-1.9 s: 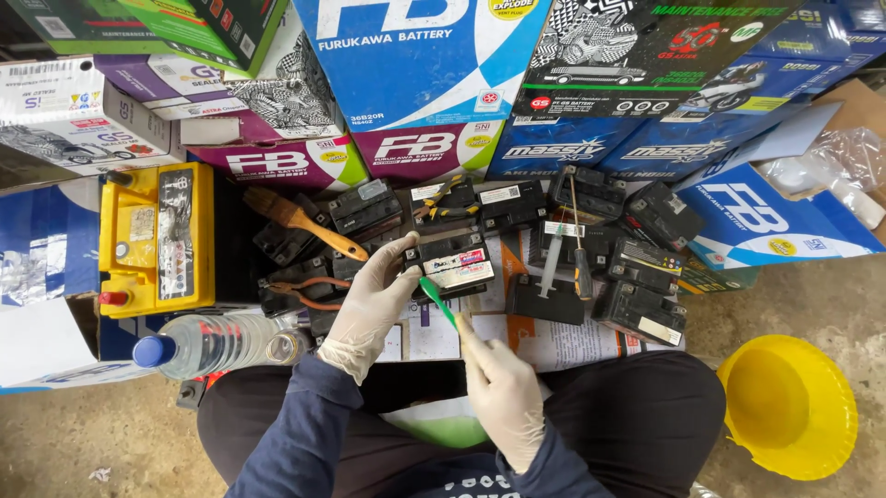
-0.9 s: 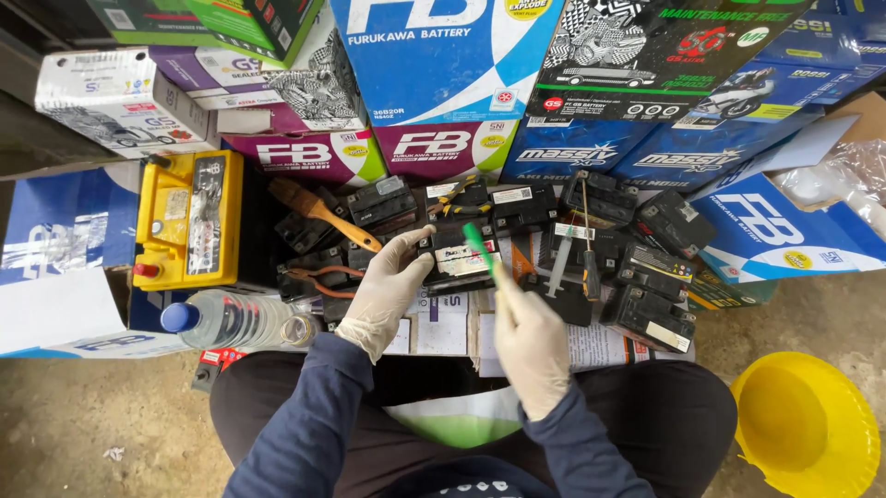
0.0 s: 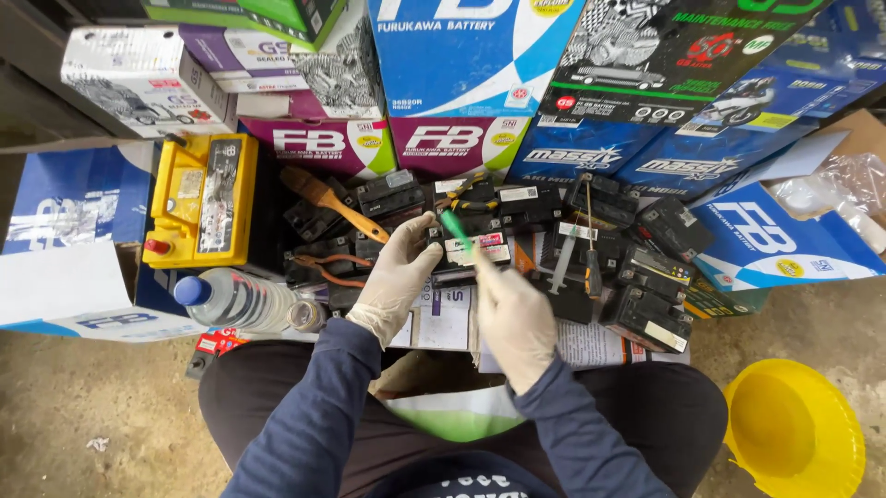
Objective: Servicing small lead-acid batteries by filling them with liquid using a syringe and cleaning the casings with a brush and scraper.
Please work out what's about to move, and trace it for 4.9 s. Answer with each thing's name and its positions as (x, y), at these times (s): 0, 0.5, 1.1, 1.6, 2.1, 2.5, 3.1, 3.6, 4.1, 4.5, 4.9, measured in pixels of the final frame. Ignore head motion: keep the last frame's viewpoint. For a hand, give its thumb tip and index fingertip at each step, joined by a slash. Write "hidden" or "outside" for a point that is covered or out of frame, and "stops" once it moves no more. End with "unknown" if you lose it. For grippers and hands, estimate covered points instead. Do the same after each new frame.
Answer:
green and cream toothbrush: (473, 253) (475, 264) (482, 269) (497, 269) (499, 270) (468, 282) (514, 268) (480, 280) (513, 266) (464, 252) (513, 249)
left hand: (443, 246)/(434, 215) (438, 245)/(426, 212) (441, 245)/(428, 212) (440, 243)/(428, 211) (442, 243)/(429, 210) (441, 243)/(430, 209) (437, 242)/(435, 211) (436, 242)/(437, 212) (436, 241)/(436, 211) (433, 248)/(412, 215) (436, 247)/(414, 211)
right hand: (486, 276)/(475, 247) (492, 289)/(481, 254) (493, 298)/(483, 266) (508, 298)/(501, 266) (509, 300)/(503, 266) (481, 311)/(472, 280) (523, 300)/(522, 266) (491, 314)/(492, 279) (521, 299)/(524, 263) (479, 277)/(470, 246) (528, 279)/(523, 243)

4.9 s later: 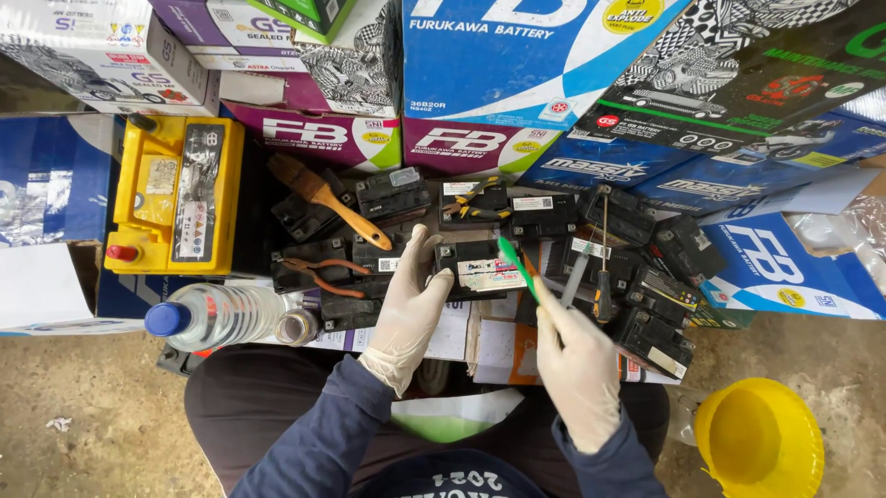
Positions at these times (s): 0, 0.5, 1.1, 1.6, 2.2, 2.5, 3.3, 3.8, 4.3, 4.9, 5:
green and cream toothbrush: (530, 282) (549, 269) (537, 265) (539, 276) (533, 278) (540, 274) (509, 266) (482, 275) (473, 269) (472, 269) (465, 261)
left hand: (445, 272)/(422, 227) (463, 263)/(432, 227) (466, 263)/(439, 227) (466, 263)/(442, 229) (466, 264)/(441, 229) (465, 263)/(441, 229) (465, 263)/(440, 229) (463, 269)/(439, 234) (464, 268)/(425, 231) stops
right hand: (545, 317)/(542, 277) (568, 283)/(548, 261) (551, 283)/(535, 258) (552, 296)/(536, 270) (544, 295)/(527, 270) (554, 295)/(540, 265) (523, 282)/(507, 256) (498, 301)/(486, 267) (493, 290)/(472, 260) (484, 293)/(475, 266) (474, 282)/(467, 264)

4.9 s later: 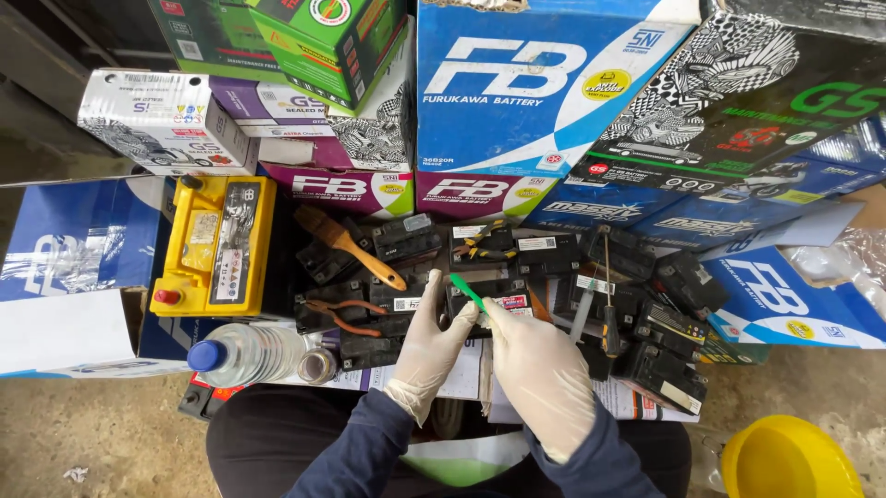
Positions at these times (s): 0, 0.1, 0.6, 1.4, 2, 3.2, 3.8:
green and cream toothbrush: (480, 303) (474, 295) (468, 290) (477, 294) (474, 291) (493, 321) (497, 328)
left hand: (471, 307)/(438, 274) (472, 306)/(438, 273) (473, 305)/(431, 270) (473, 305)/(422, 271) (473, 307)/(416, 274) (469, 306)/(421, 272) (462, 306)/(430, 273)
right hand: (493, 324)/(483, 300) (483, 315)/(476, 298) (492, 314)/(481, 305) (469, 306)/(479, 307) (478, 301)/(476, 292) (510, 351)/(499, 312) (511, 360)/(507, 325)

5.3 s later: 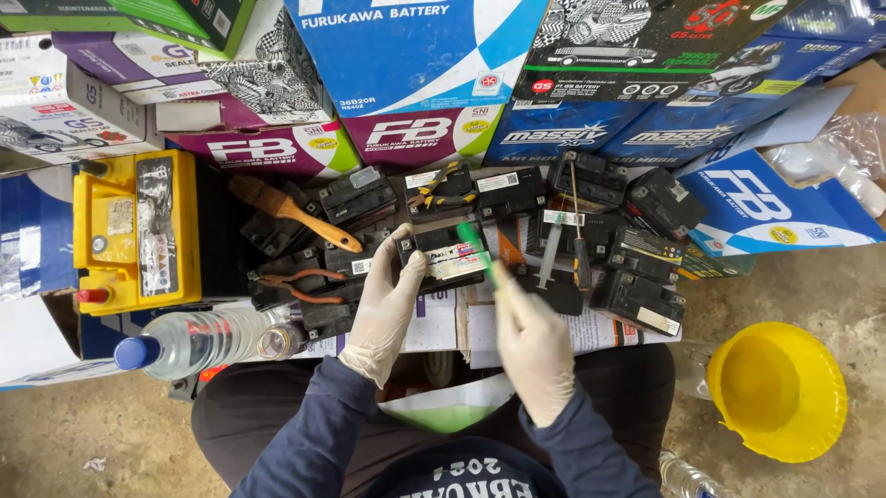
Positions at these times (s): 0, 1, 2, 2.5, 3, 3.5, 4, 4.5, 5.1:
green and cream toothbrush: (487, 264) (481, 249) (497, 244) (506, 258) (515, 291) (510, 313) (510, 268) (497, 217) (479, 248)
left hand: (416, 255)/(409, 227) (426, 253)/(409, 223) (427, 255)/(411, 227) (429, 257)/(414, 231) (429, 258)/(420, 231) (440, 258)/(424, 230) (447, 256)/(429, 230) (424, 254)/(409, 225) (424, 253)/(411, 224)
right hand: (500, 300)/(501, 263) (496, 264)/(477, 242) (514, 260)/(499, 240) (519, 278)/(506, 253) (525, 314)/(516, 282) (520, 339)/(511, 314) (523, 296)/(511, 268) (520, 239)/(495, 225) (501, 264)/(480, 245)

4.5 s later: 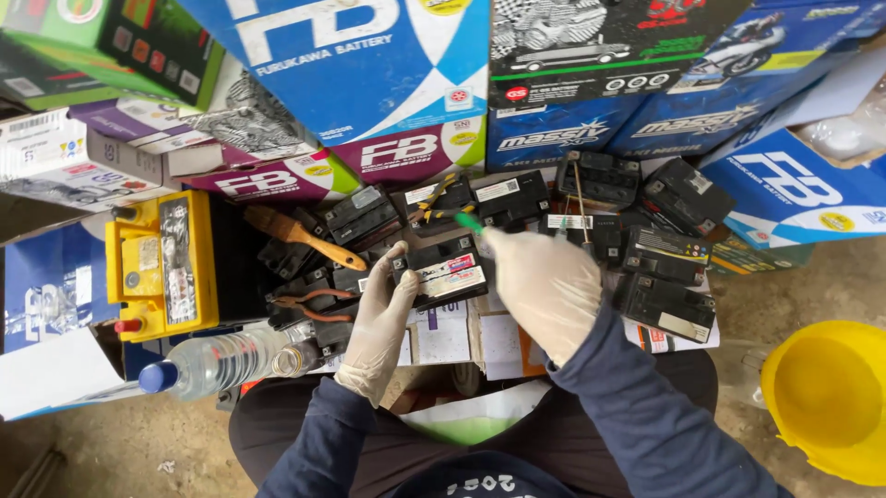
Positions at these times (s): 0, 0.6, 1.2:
green and cream toothbrush: (479, 230) (462, 262) (465, 271)
right hand: (502, 251)/(479, 238) (483, 278)/(464, 258) (473, 293)/(461, 259)

